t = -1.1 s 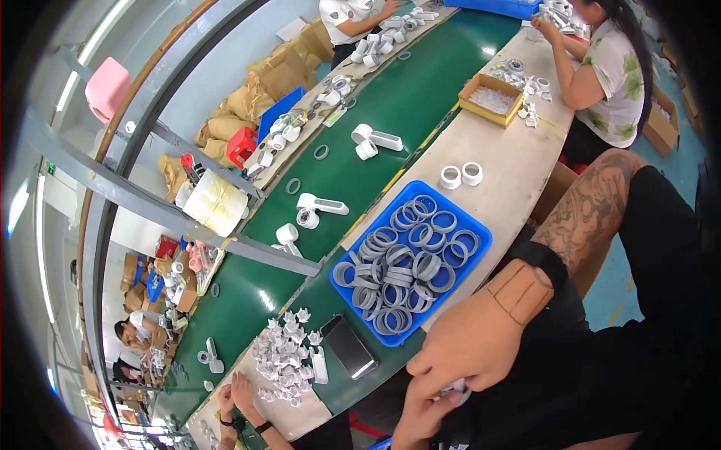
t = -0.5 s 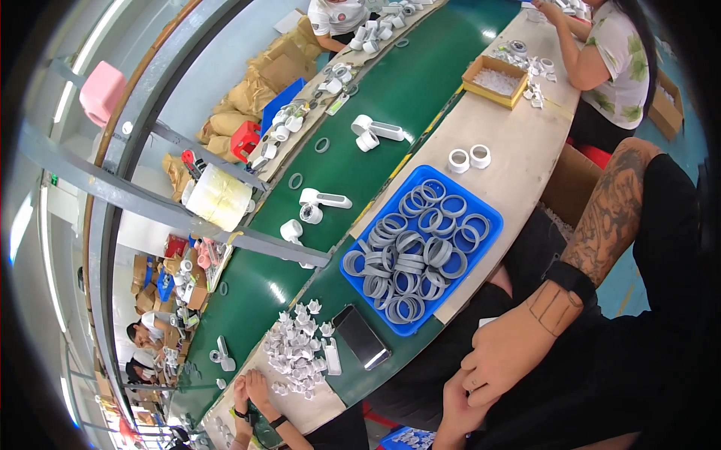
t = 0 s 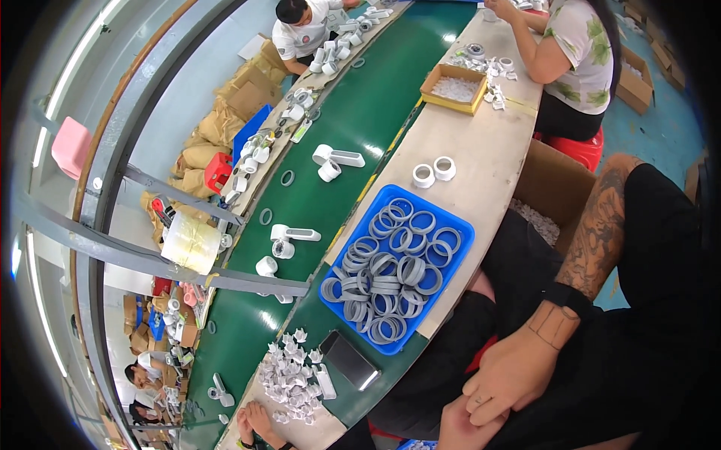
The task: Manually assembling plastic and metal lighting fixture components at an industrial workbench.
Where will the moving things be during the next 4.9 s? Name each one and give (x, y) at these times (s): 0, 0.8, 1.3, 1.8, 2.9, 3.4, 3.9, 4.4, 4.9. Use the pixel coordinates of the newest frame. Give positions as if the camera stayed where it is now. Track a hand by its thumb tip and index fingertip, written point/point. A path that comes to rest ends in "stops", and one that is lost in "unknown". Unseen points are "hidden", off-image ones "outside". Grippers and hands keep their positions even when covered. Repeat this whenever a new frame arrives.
white handheld fan-shaped assembly: (386, 397) (309, 382) (226, 332) (223, 317) stops
white handheld fan-shaped assembly: (268, 269) (268, 269) (268, 269) (264, 270) (297, 418) (329, 403) (358, 386) (345, 387) (314, 376)
white cylindrical housing: (424, 175) (391, 175) (214, 257) stops
white cylindrical housing: hidden hidden hidden hidden (341, 382) (383, 376) hidden hidden hidden
left hand: (504, 414)/(498, 399) (296, 377)/(293, 368) (252, 319)/(237, 320) (264, 298)/(252, 295) (325, 409)/(333, 373) (362, 394)/(341, 374) (400, 361)/(353, 359) (391, 358)/(356, 355) (362, 332)/(330, 333)
right hand: (513, 407)/(496, 409) (440, 194)/(432, 189) (414, 174)/(402, 167) (427, 177)/(416, 169) (539, 214)/(547, 206) (358, 384)/(369, 368) (345, 352)/(380, 342) (343, 362)/(375, 340) (316, 367)/(326, 340)

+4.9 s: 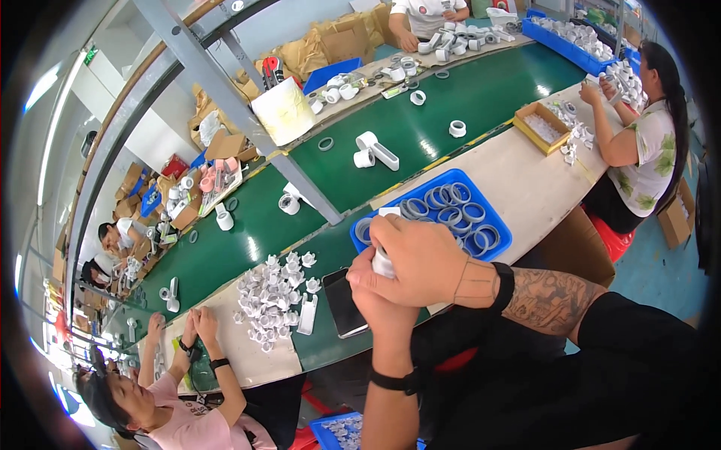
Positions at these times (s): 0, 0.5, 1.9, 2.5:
white handheld fan-shaped assembly: (383, 261) (373, 233) (423, 356) (294, 334)
left hand: (413, 258)/(382, 246) (414, 247)/(398, 237) (462, 370)/(458, 339) (288, 344)/(284, 331)
right hand: (367, 265)/(388, 244) (378, 237)/(389, 221) (455, 356)/(435, 356) (572, 242)/(574, 251)

